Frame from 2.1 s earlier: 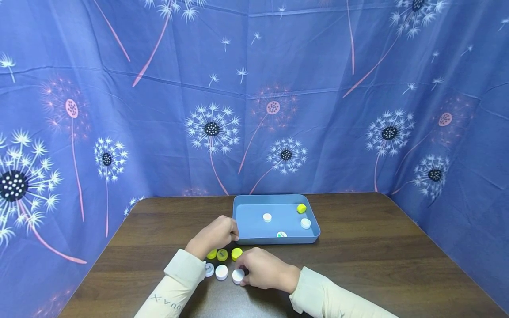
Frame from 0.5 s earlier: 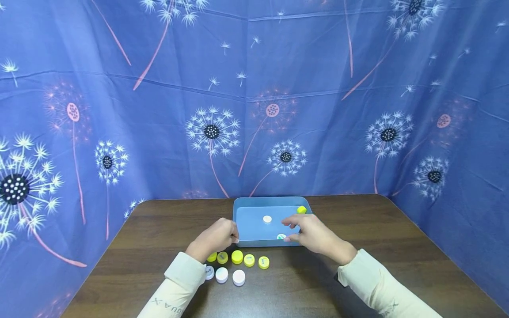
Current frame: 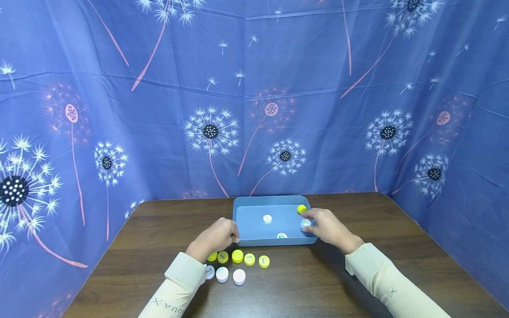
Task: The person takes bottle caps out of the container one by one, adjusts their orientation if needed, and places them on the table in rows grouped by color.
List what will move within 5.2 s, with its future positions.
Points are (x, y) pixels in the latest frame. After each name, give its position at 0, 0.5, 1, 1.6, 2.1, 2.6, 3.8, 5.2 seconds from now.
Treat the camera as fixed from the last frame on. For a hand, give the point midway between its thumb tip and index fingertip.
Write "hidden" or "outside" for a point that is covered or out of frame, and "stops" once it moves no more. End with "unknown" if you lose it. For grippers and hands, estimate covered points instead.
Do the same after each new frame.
white bottle cap: (305, 223) (305, 224) (303, 225) (304, 225) (301, 222) (300, 220) (288, 225) (254, 277)
right hand: (308, 224) (309, 222) (311, 226) (312, 228) (307, 222) (305, 222) (292, 228) (258, 284)

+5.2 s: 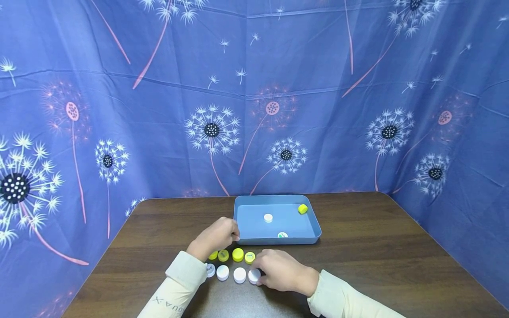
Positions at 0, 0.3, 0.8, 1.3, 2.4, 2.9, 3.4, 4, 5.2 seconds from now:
white bottle cap: (268, 217) (268, 217) (268, 217) (268, 217) (268, 217) (266, 218) (266, 218) (263, 210) (270, 275)
right hand: (259, 282) (258, 282) (258, 281) (258, 255) (275, 215) (272, 223) (271, 222) (267, 215) (275, 280)

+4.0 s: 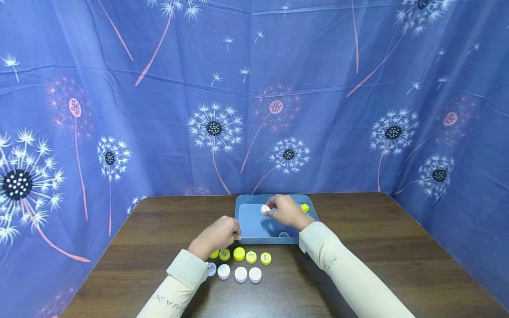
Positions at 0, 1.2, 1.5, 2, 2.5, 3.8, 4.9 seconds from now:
white bottle cap: (265, 209) (272, 275) stops
right hand: (269, 214) (277, 280) (275, 283) (275, 283) (275, 284) (284, 224) (289, 236)

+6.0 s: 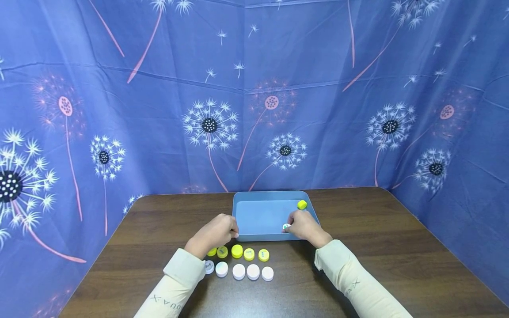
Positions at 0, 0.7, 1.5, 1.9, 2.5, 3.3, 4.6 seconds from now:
white bottle cap with green logo: (286, 227) (288, 224) (284, 226) (285, 239) (283, 264) (285, 274) (285, 274)
right hand: (292, 233) (293, 229) (286, 229) (286, 242) (285, 271) (287, 281) (286, 237)

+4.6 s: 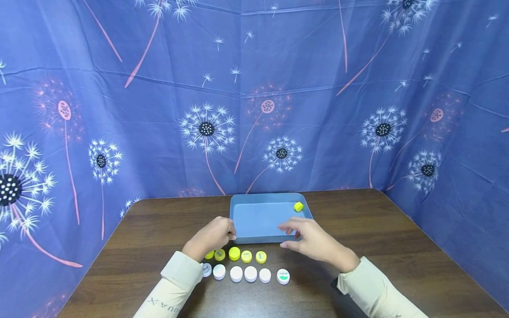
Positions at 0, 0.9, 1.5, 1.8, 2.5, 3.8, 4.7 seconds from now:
yellow bottle cap: (298, 207) (298, 206) (298, 207) (297, 207) hidden (282, 222) (275, 256)
right hand: (284, 239) (301, 203) (302, 209) (303, 211) (303, 209) (286, 224) (276, 258)

